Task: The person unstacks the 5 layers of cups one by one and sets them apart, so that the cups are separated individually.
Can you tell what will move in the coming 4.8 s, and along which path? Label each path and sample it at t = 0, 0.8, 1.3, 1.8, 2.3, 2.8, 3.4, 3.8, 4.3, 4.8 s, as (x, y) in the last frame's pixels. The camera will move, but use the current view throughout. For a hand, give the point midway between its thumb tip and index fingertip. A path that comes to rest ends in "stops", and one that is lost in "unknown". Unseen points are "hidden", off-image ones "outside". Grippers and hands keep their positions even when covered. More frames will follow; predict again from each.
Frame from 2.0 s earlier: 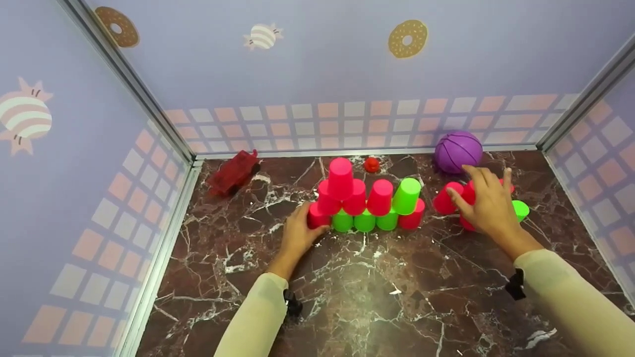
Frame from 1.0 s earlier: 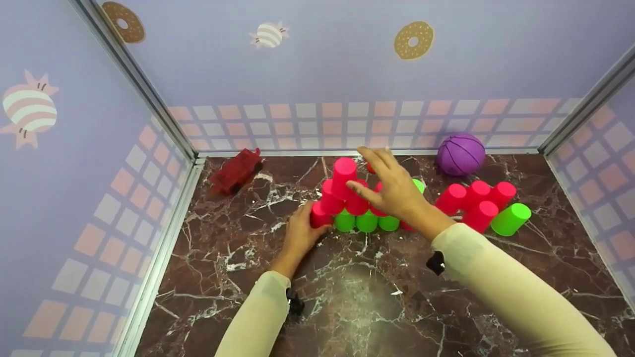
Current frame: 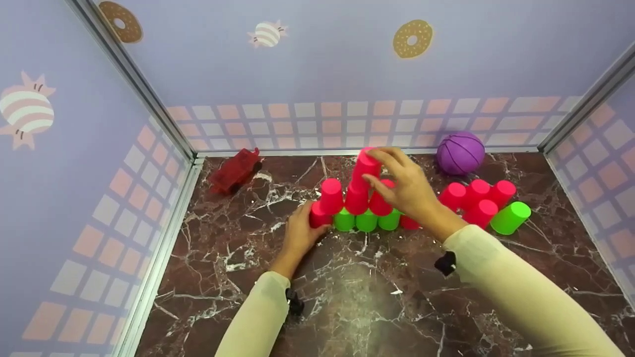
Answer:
pink plastic cup: (365, 169) (462, 172) (466, 194) (465, 202) (454, 214) stops
right hand: (363, 160) (462, 163) (463, 188) (464, 197) (454, 208) (454, 208) (427, 185) (405, 187) (405, 188) (421, 185)

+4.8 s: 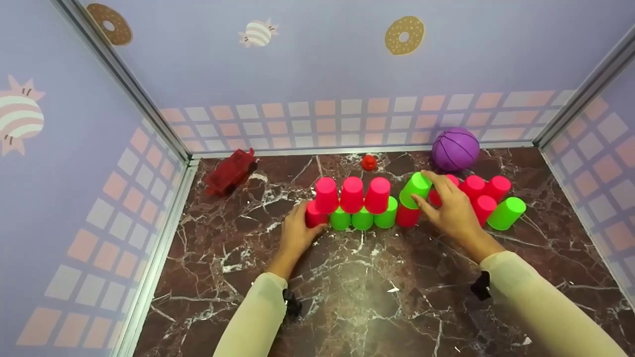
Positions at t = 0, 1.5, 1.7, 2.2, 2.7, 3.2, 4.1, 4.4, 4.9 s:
green plastic cup: (415, 190) (482, 229) (492, 233) (510, 238) stops
right hand: (415, 182) (484, 219) (496, 223) (513, 230) (518, 228) (517, 224) (441, 184) (405, 187) (377, 191)

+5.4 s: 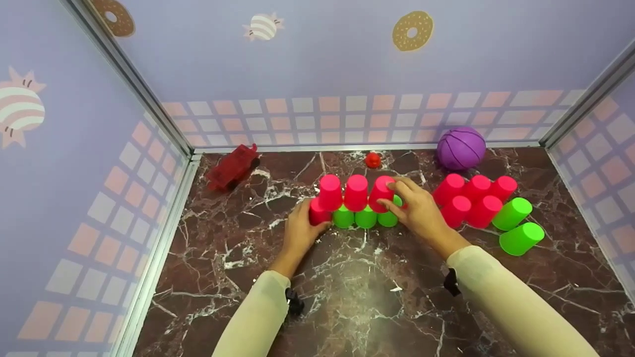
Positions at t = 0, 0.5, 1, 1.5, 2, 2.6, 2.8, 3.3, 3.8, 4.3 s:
pink plastic cup: (381, 194) (381, 194) (380, 194) (381, 194) (398, 194) (444, 213) (455, 218) (482, 231) stops
right hand: (379, 192) (379, 192) (379, 192) (379, 192) (397, 190) (445, 207) (459, 214) (483, 223) stops

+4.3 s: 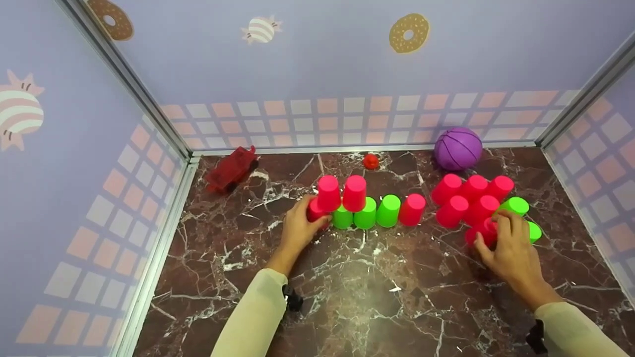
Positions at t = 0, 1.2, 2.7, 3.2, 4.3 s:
pink plastic cup: (354, 193) (354, 193) (374, 188) (410, 191) (454, 219)
right hand: (483, 223) (374, 187) (372, 182) (409, 184) (456, 213)

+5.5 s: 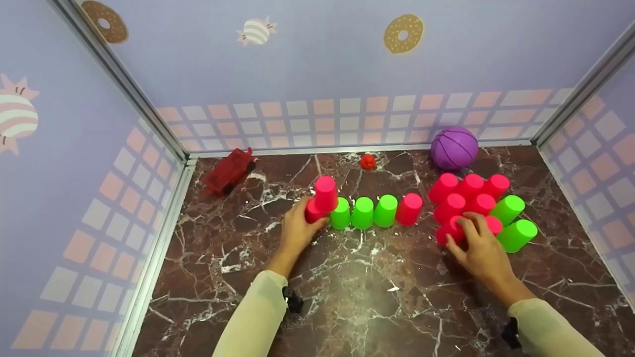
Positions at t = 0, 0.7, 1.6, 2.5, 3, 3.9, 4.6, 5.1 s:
pink plastic cup: (325, 194) (325, 194) (325, 194) (325, 193) (325, 193) (359, 196) (403, 212) (426, 225)
right hand: (448, 225) (439, 209) (352, 191) (322, 190) (320, 192) (353, 192) (402, 208) (424, 223)

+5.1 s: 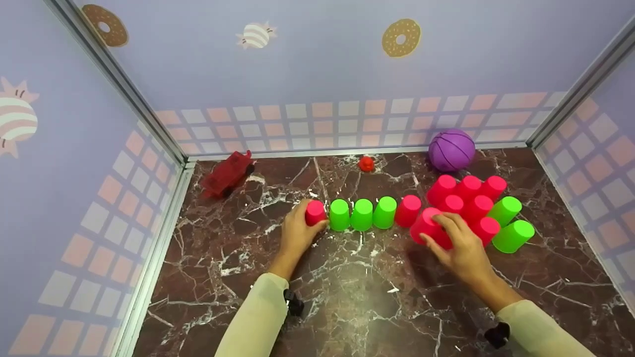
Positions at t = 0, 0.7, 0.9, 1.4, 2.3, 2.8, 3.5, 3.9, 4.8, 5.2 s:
pink plastic cup: (426, 226) (450, 247) (458, 253) (484, 259) (521, 263) (523, 263) (528, 262) stops
right hand: (423, 224) (449, 245) (456, 249) (485, 255) (521, 258) (523, 257) (487, 217) (424, 201) (401, 203) (402, 205)

